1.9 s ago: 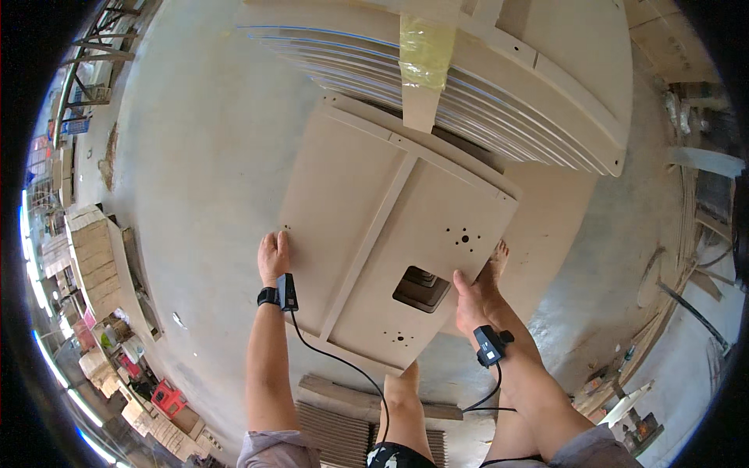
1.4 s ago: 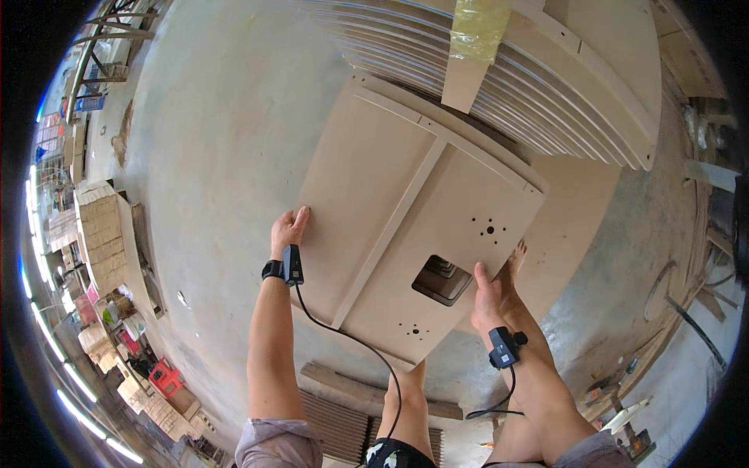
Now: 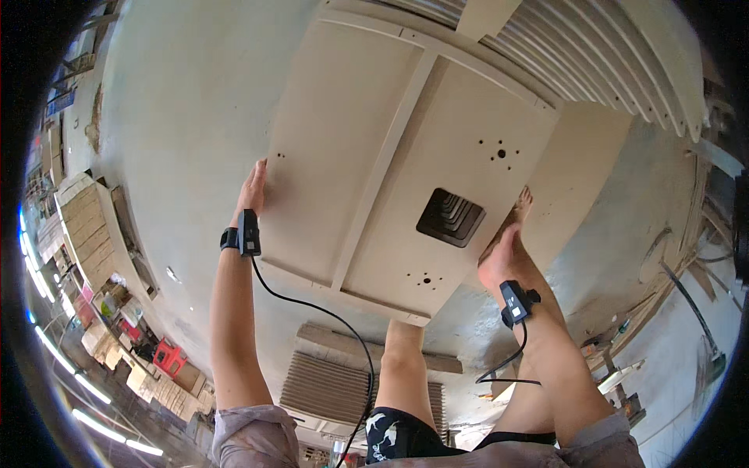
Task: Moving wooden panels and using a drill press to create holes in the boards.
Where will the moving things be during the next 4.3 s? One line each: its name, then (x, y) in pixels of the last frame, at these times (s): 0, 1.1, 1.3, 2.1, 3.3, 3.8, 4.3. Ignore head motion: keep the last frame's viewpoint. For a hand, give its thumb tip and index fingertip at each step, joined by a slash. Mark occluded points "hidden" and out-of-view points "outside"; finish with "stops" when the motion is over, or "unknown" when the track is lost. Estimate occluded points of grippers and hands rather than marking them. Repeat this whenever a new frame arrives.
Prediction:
stack of wooden panels with square cutouts: (384, 164) (393, 175) (403, 180) (431, 167) (362, 238) (355, 245) (352, 248)
left hand: (259, 164)/(263, 162) (250, 266)/(275, 250) (257, 267)/(285, 246) (338, 300)/(366, 279) (439, 293)/(451, 270) (373, 274)/(378, 263) (309, 247)/(328, 234)
right hand: (512, 225)/(485, 218) (482, 255)/(455, 249) (481, 249)/(456, 243) (511, 248)/(491, 245) (267, 250)/(283, 214) (260, 234)/(285, 196) (266, 255)/(289, 221)

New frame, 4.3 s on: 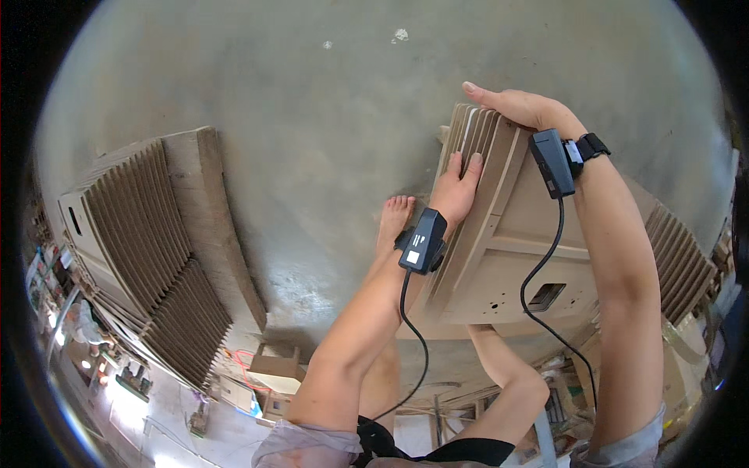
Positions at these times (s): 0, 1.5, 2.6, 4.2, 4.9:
stack of wooden panels with square cutouts: (541, 246) (604, 263) (601, 256) (559, 289) (559, 289)
left hand: (475, 156)/(456, 155) (465, 71)/(462, 98) (477, 76)/(477, 81) (129, 329)/(137, 318) (168, 252)/(176, 252)
right hand: (466, 92)/(488, 113) (526, 303)/(515, 284) (534, 313)/(516, 296) (505, 310)/(509, 305) (427, 334)/(436, 327)

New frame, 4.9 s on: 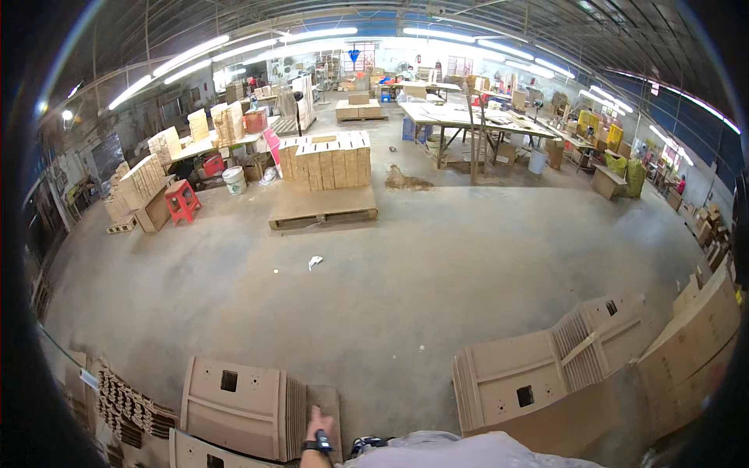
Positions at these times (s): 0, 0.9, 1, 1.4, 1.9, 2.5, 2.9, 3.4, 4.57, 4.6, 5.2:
stack of wooden panels with square cutouts: (232, 404) (232, 404) (232, 404) (232, 404) (232, 404) (232, 404) (232, 404) (232, 404) (248, 426) (247, 425) (238, 411)
left hand: (331, 421)/(328, 428) (359, 380)/(356, 388) (362, 383)/(360, 391) (349, 379)/(347, 386) (260, 418)/(249, 428) (404, 408)/(404, 410) (419, 429)/(421, 438) (363, 452)/(361, 461) outside outside (324, 447)/(324, 444)
right hand: (478, 438)/(482, 439) (449, 298)/(452, 301) (439, 279)/(442, 281) (430, 361)/(430, 360) (426, 316)/(425, 315) (419, 293)/(416, 292) (364, 297)/(362, 297) (393, 316)/(392, 313) (295, 372)/(301, 379) (294, 372)/(300, 379) unknown

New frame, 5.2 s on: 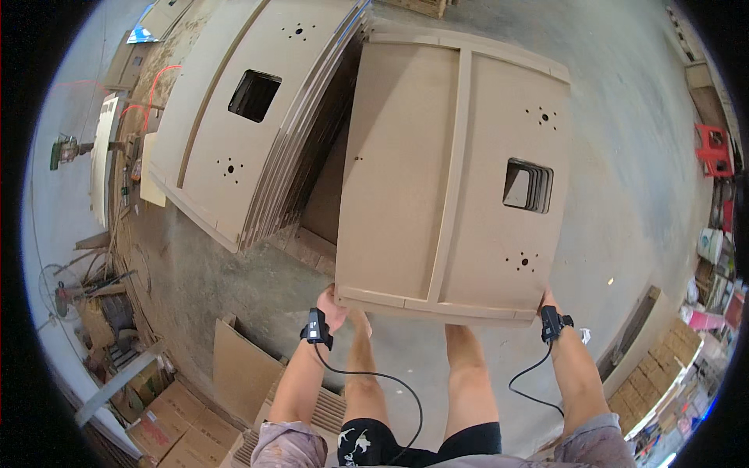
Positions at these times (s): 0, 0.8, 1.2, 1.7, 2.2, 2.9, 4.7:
stack of wooden panels with square cutouts: (451, 178) (453, 178) (453, 225) (448, 454) outside (100, 332) (129, 17)
left hand: (337, 286)/(346, 280) (352, 160)/(359, 164) (360, 220)/(371, 206) (332, 359)/(365, 348) (194, 417)/(223, 422) (136, 330)/(141, 329) (126, 36)/(137, 36)

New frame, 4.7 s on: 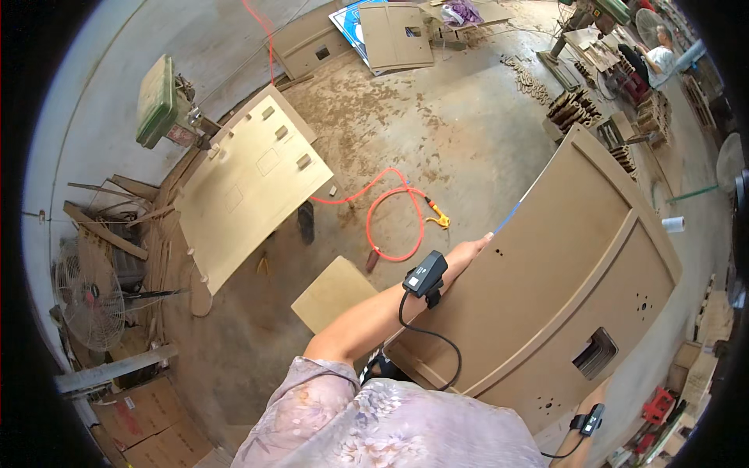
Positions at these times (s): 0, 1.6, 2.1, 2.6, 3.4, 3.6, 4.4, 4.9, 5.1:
stack of wooden panels with square cutouts: (550, 304) (515, 98) (445, 78) (403, 92) (400, 138) (393, 146) (381, 150) stops
left hand: (492, 233)/(497, 251) (443, 94)/(443, 93) (384, 84)/(398, 85) (332, 123)/(348, 118) (362, 167)/(371, 165) (353, 172)/(361, 171) (321, 200)/(325, 199) (415, 236)/(405, 246) (411, 216)/(404, 226)

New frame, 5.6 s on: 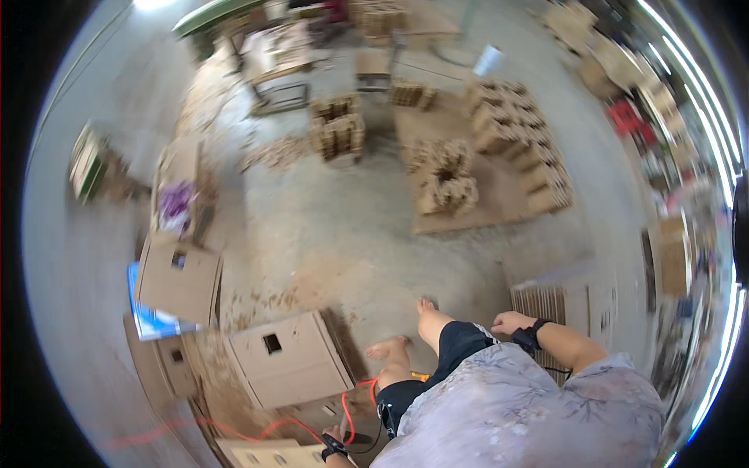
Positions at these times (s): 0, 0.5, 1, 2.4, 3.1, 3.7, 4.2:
stack of wooden panels with square cutouts: (585, 316) (585, 316) (585, 316) (571, 326) (541, 310) stops
left hand: (339, 427)/(336, 429) (367, 289)/(358, 282) (418, 252)/(414, 242) (522, 314)/(508, 319) (516, 286)/(514, 294) (506, 285)/(502, 293) (517, 281)/(517, 289)
right hand: (493, 331)/(497, 328) (522, 338)/(520, 340) (501, 407)/(501, 410) (555, 393)/(543, 385) (505, 387)/(500, 384) (592, 324)/(580, 327) (594, 321)/(581, 320)

